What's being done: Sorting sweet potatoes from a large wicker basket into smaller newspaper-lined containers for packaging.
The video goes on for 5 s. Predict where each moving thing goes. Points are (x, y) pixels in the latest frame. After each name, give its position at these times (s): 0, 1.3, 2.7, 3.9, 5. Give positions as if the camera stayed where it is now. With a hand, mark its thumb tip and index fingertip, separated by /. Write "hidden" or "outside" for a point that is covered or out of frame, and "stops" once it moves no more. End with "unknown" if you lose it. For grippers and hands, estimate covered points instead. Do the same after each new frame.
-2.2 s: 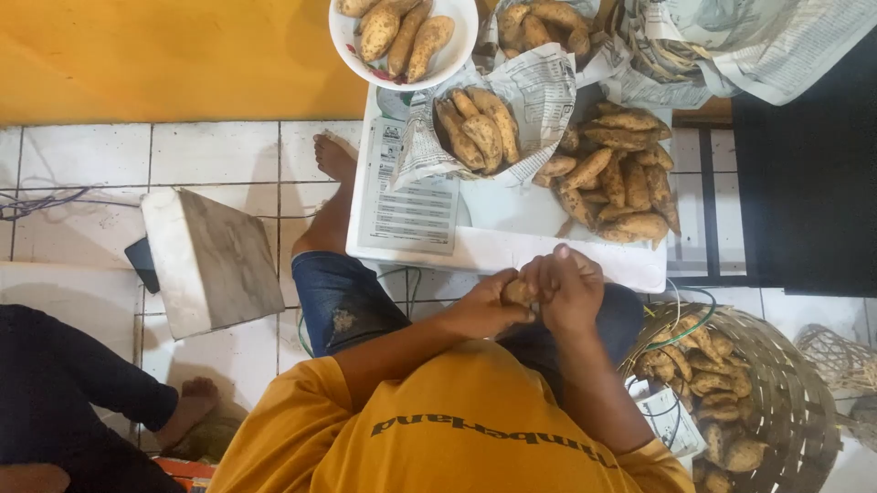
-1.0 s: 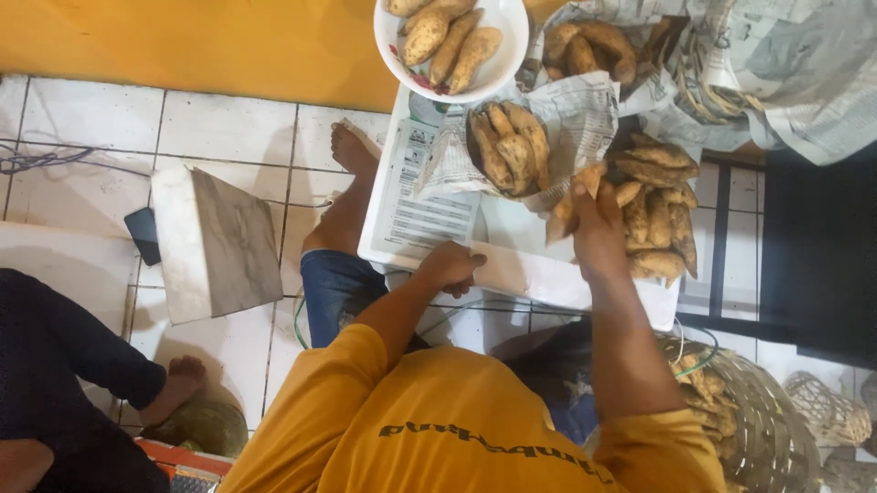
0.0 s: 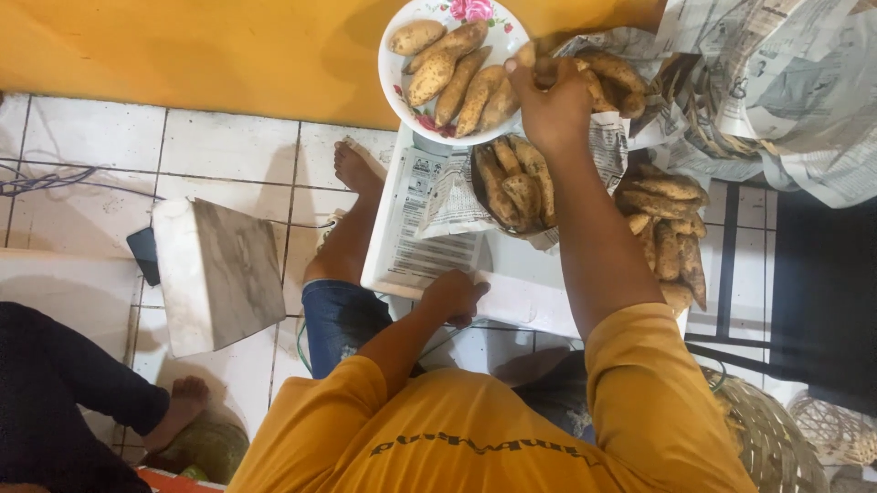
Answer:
tapered light-brown sweet potato: (507, 90) (487, 87) stops
small curved sweet potato: (636, 223) (633, 217) (556, 337) (521, 332) (508, 314)
left hand: (459, 317)/(481, 291) (491, 284)/(478, 312) (492, 313)/(490, 307) (519, 362)/(514, 342) (512, 300)/(513, 290)
right hand: (516, 66)/(533, 75) (628, 214)/(641, 226) (561, 347)/(581, 331) (523, 339)/(529, 318) (502, 340)/(522, 302)

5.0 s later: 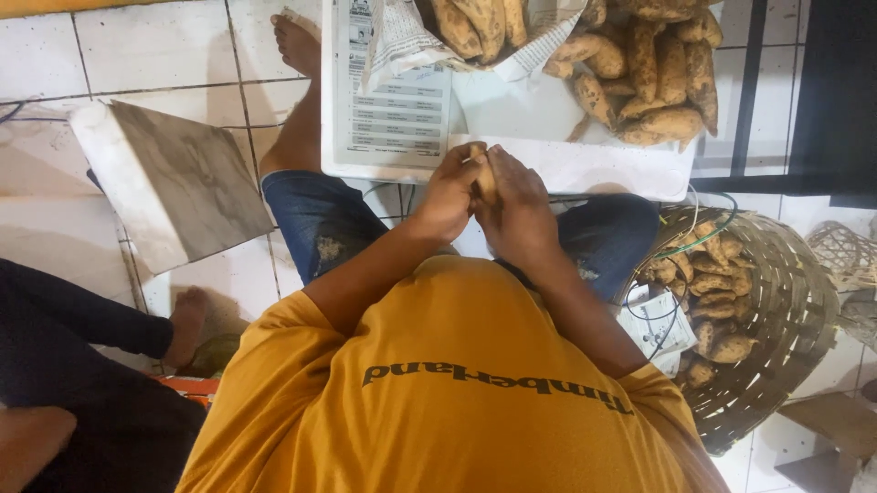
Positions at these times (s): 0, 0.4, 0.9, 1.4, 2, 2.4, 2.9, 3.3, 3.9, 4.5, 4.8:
small curved sweet potato: (484, 175) (491, 171) (519, 188) (525, 192) (528, 217) (529, 239) (535, 239) (534, 234) (534, 219) outside outside
left hand: (484, 157)/(485, 147) (470, 142)/(466, 140) (505, 187)/(511, 192) (506, 209)/(513, 194) (529, 231)/(526, 238) (525, 232)/(522, 247) (527, 227)/(526, 243) (533, 243)/(523, 248) (527, 234)/(525, 223) (370, 18)/(367, 11) outside
right hand: (476, 201)/(491, 153) (498, 195)/(515, 163) (535, 185)/(545, 165) (523, 193)/(532, 170) (569, 155)/(542, 193) (586, 147)/(562, 198) (592, 146)/(574, 198) (588, 145)/(574, 196) (636, 147)/(613, 183) (629, 182)/(636, 197) (632, 177)/(626, 195)

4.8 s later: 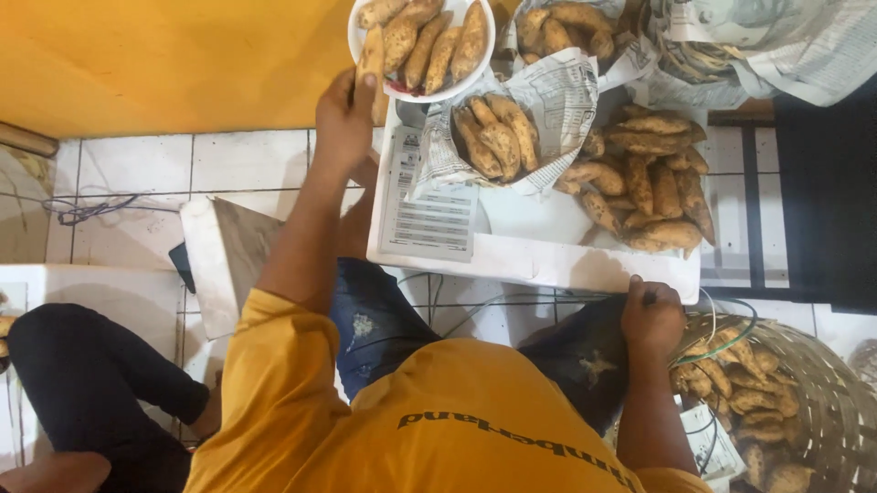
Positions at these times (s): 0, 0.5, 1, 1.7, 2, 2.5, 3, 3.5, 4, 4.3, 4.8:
small curved sweet potato: (371, 66) outside (390, 20) stops
slender dirt-speckled sweet potato: (640, 183) (640, 183) (640, 183) (640, 183) (640, 183) (634, 205) (547, 277) (521, 288) (532, 304) (533, 322) (527, 315)
left hand: (368, 75)/(378, 83) outside (377, 31)/(375, 20) (357, 245)/(331, 234) (358, 244)/(334, 236) (349, 245)/(334, 235) (472, 284)/(479, 272) (505, 309)/(507, 287) (540, 335)/(539, 309) (547, 355)/(545, 348) (536, 342)/(529, 340)
right hand: (638, 279)/(635, 296) (636, 277)/(636, 291) (639, 276)/(638, 291) (621, 208)/(641, 198) (608, 199)/(637, 163) (625, 221)/(648, 208) (564, 292)/(564, 278) (557, 268)/(543, 282) (575, 259)/(558, 283) (552, 267)/(552, 297) (552, 265)/(552, 299)

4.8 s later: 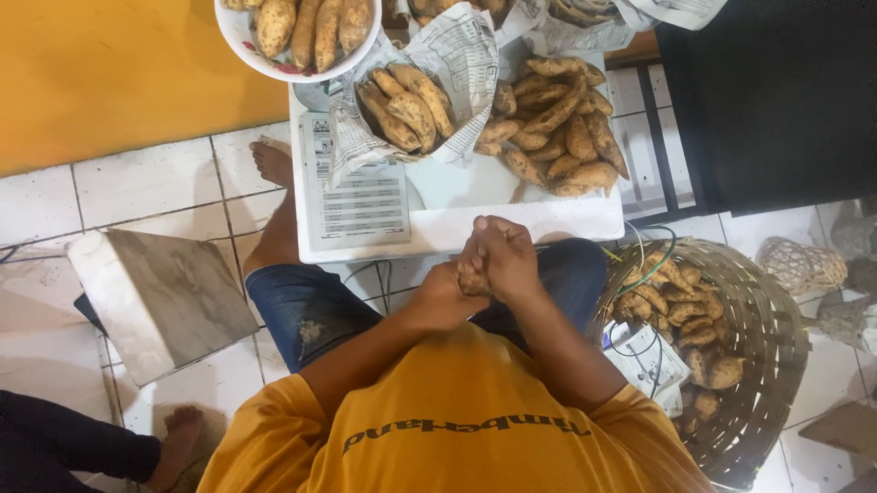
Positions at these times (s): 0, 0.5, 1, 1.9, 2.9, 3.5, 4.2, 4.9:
slender dirt-speckled sweet potato: (471, 277) (474, 269) (483, 269) (502, 238) (477, 259) (497, 251) (487, 269) (483, 262)
left hand: (484, 300)/(477, 300) (492, 283)/(487, 271) (492, 275)/(484, 283) (484, 261)/(476, 292) (491, 274)/(487, 276) (481, 265)/(479, 285) (475, 260)/(476, 288) (479, 259)/(485, 274)
right hand: (483, 221)/(489, 254) (507, 205)/(501, 249) (516, 206)/(512, 255) (490, 215)/(494, 227) (488, 211)/(472, 237) (519, 202)/(504, 224) (516, 210)/(502, 232) (501, 214)/(497, 236)

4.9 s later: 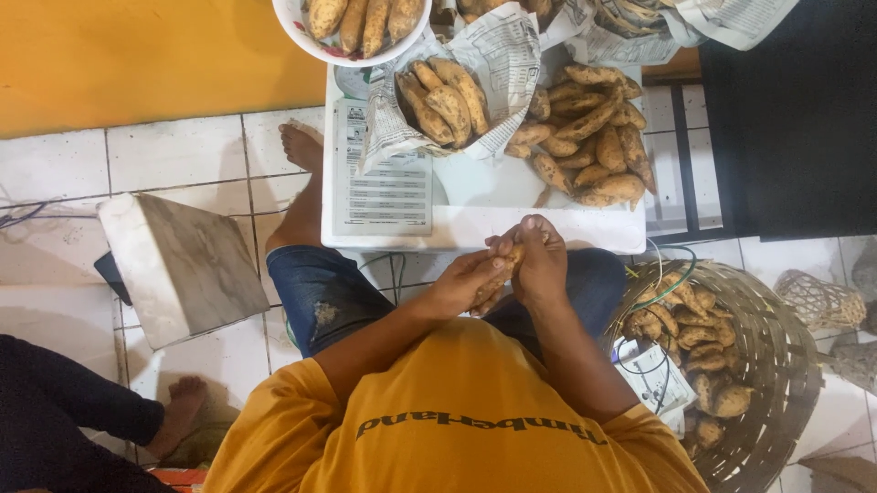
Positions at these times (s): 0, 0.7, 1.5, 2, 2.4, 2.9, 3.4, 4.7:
slender dirt-speckled sweet potato: (506, 263) (517, 260) (520, 261) (522, 260) (513, 260) (468, 221) (453, 221) (507, 247)
left hand: (503, 259)/(508, 274) (500, 260)/(504, 278) (507, 268)/(501, 289) (507, 264)/(499, 287) (513, 273)/(512, 277) (480, 233)/(470, 210) (467, 229)/(448, 206) (497, 264)/(498, 272)
right hand: (530, 216)/(523, 238) (567, 208)/(547, 243) (576, 203)/(559, 243) (557, 215)/(537, 238) (528, 220)/(519, 242) (503, 237)/(498, 221) (466, 259)/(471, 233) (533, 224)/(535, 215)

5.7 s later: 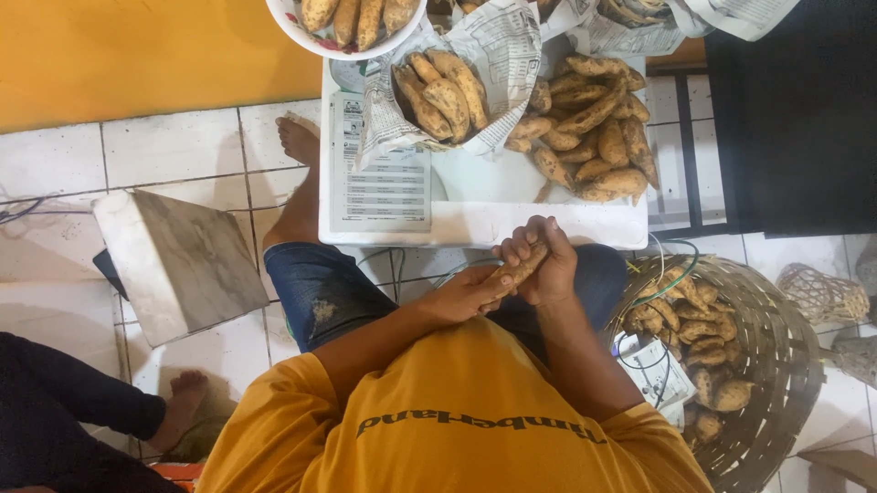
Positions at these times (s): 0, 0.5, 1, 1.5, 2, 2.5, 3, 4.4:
slender dirt-speckled sweet potato: (519, 267) (505, 269) (502, 269) (500, 271) (490, 266) (486, 259) (504, 258) (385, 107)
left hand: (512, 275)/(507, 291) (503, 268)/(505, 284) (503, 267)/(504, 284) (503, 266)/(502, 287) (495, 265)/(492, 275) (485, 270)/(474, 260) (487, 271)/(481, 261) (388, 134)/(378, 112)
right hand: (557, 218)/(534, 241) (527, 223)/(509, 237) (519, 224)/(505, 239) (515, 224)/(501, 243) (503, 225)/(489, 247) (492, 243)/(494, 241) (515, 245)/(517, 237) (566, 236)/(571, 238)

